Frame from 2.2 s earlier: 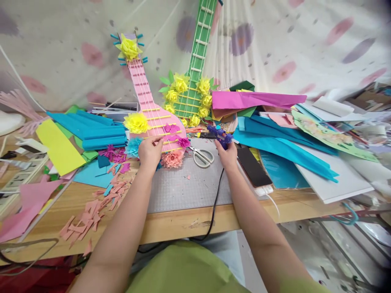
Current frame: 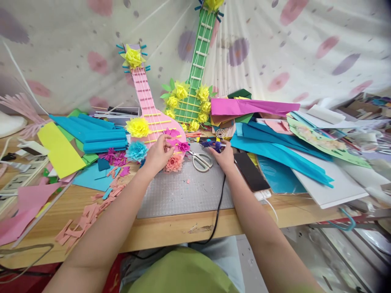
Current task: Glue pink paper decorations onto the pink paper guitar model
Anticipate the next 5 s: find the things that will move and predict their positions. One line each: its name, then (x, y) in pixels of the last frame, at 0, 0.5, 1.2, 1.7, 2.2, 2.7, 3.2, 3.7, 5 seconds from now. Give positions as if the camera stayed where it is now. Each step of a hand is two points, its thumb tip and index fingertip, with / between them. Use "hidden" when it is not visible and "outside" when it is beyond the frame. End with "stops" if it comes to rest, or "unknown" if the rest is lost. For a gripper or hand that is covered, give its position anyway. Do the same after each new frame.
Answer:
small pink paper petal: (170, 142) (184, 139) (187, 143) (188, 146) (188, 144) stops
right hand: (210, 147)/(220, 142) (185, 151)/(183, 140) (199, 138)/(203, 133) (192, 142)/(195, 136) (190, 143)/(192, 137) (189, 143)/(191, 138) (188, 146)/(189, 137) (190, 149)/(189, 138) (223, 151)/(222, 143)

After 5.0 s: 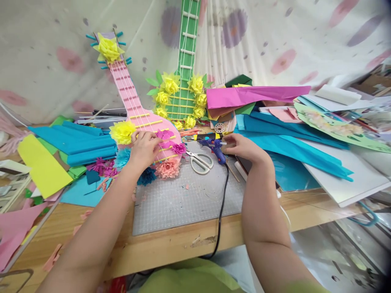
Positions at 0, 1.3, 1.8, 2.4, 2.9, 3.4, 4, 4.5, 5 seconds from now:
blue hot glue gun: (216, 146) (189, 143) (188, 144) (190, 142) (215, 133) (211, 141) stops
small pink paper petal: (162, 143) (165, 147) (166, 146) (167, 145) (166, 146) (165, 145) (165, 146) (167, 146) (171, 145)
left hand: (159, 145)/(162, 144) (159, 153)/(158, 153) (160, 153)/(159, 153) (162, 153)/(161, 154) (162, 151)/(161, 151) (161, 148)/(159, 148) (156, 148)/(156, 148) (160, 149)/(160, 149) (170, 151)/(166, 147)
right hand: (224, 150)/(222, 141) (184, 150)/(186, 151) (183, 151)/(185, 153) (184, 149)/(187, 152) (208, 136)/(212, 140) (209, 135)/(223, 122) (168, 151)/(170, 143) (177, 149)/(174, 141) (180, 148)/(177, 142)

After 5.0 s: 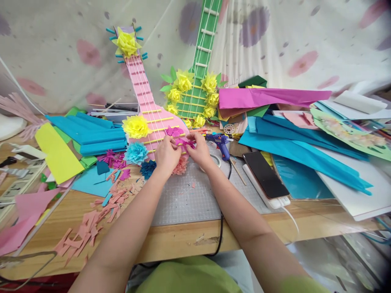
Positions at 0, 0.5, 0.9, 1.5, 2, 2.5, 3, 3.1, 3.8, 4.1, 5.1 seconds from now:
left hand: (178, 148)/(175, 143) (180, 148)/(177, 146) (182, 147)/(179, 145) (175, 140)/(177, 142) (177, 142)/(177, 141) unknown
right hand: (189, 146)/(186, 139) (189, 146)/(186, 139) (189, 146)/(186, 139) (189, 145)/(187, 139) (189, 145)/(187, 139) (189, 146)/(187, 139) (194, 138)/(194, 133) (202, 134)/(203, 129) (221, 143)/(228, 139) (218, 144)/(223, 141) (218, 141)/(220, 143)

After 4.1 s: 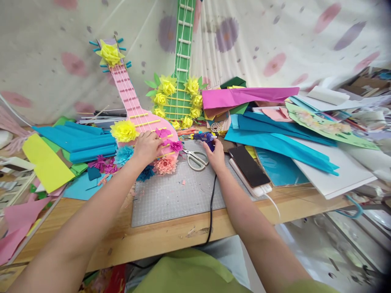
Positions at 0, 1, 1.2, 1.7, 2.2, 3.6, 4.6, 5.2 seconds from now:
blue hot glue gun: (206, 138) (209, 136) (209, 138) (196, 150) hidden (204, 140) (207, 143) (207, 143)
small pink paper petal: (164, 142) (165, 146) (167, 148) (169, 151) (170, 151) (184, 147) (193, 150) (183, 153)
left hand: (163, 145)/(163, 145) (166, 149)/(165, 151) (167, 153)/(166, 155) (166, 155)/(165, 157) (167, 155)/(166, 157) (187, 147)/(182, 154) (184, 151)/(183, 135) (176, 145)/(183, 133)
right hand: (204, 143)/(209, 139) (204, 140)/(207, 141) (203, 143)/(203, 147) (189, 155)/(195, 160) unknown

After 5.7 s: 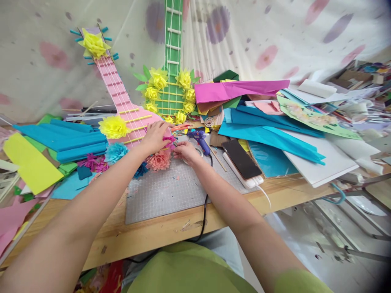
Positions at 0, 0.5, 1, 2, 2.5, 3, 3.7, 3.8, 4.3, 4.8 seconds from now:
blue hot glue gun: (200, 138) (200, 138) (200, 138) (200, 138) (200, 137) (199, 138) (207, 131) (205, 133) (194, 144) (194, 145)
small pink paper petal: hidden hidden hidden hidden (156, 140) (154, 138) (159, 146) (168, 150) stops
left hand: (170, 140)/(172, 128) (170, 140)/(172, 128) (169, 140)/(172, 128) (135, 126)/(137, 122) (155, 143)/(155, 143) (151, 139)/(152, 138) (158, 150)/(157, 150) (165, 151)/(164, 152) (171, 152)/(167, 155) (172, 152)/(167, 155)
right hand: (172, 150)/(178, 144) (171, 148)/(176, 143) (172, 149)/(177, 142) (214, 138)/(214, 137) (201, 139)/(204, 136) (196, 145)/(198, 140) (200, 135)/(201, 140) (198, 138)/(198, 144) (190, 150)/(195, 156) (188, 151)/(195, 156)

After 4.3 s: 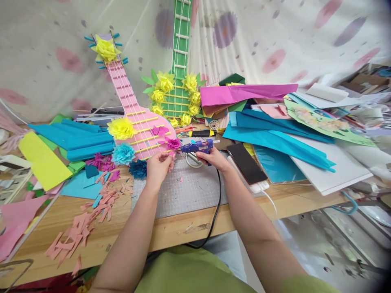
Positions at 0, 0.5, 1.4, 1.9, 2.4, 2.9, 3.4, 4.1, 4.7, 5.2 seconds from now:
blue hot glue gun: (200, 146) (199, 147) (210, 139) stops
small pink paper petal: (173, 152) (174, 153) (177, 153) (176, 152) (176, 148) (179, 146) (188, 144) (189, 146) (181, 146) (177, 144)
left hand: (176, 154)/(172, 157) (177, 154)/(172, 157) (179, 157)/(175, 158) (179, 155)/(173, 156) (179, 149)/(174, 150) (180, 147)/(178, 149) (175, 150)/(167, 134) (179, 145)/(181, 126) (175, 141)/(176, 126) (174, 141)/(175, 127)
right hand: (195, 153)/(200, 158) (193, 154)/(200, 158) (207, 143)/(205, 152) (202, 143)/(207, 145) (211, 138)/(225, 131) (180, 148)/(181, 149) (189, 143)/(191, 145) (190, 146)/(196, 143) (182, 148)/(185, 143) (180, 147)/(183, 141)

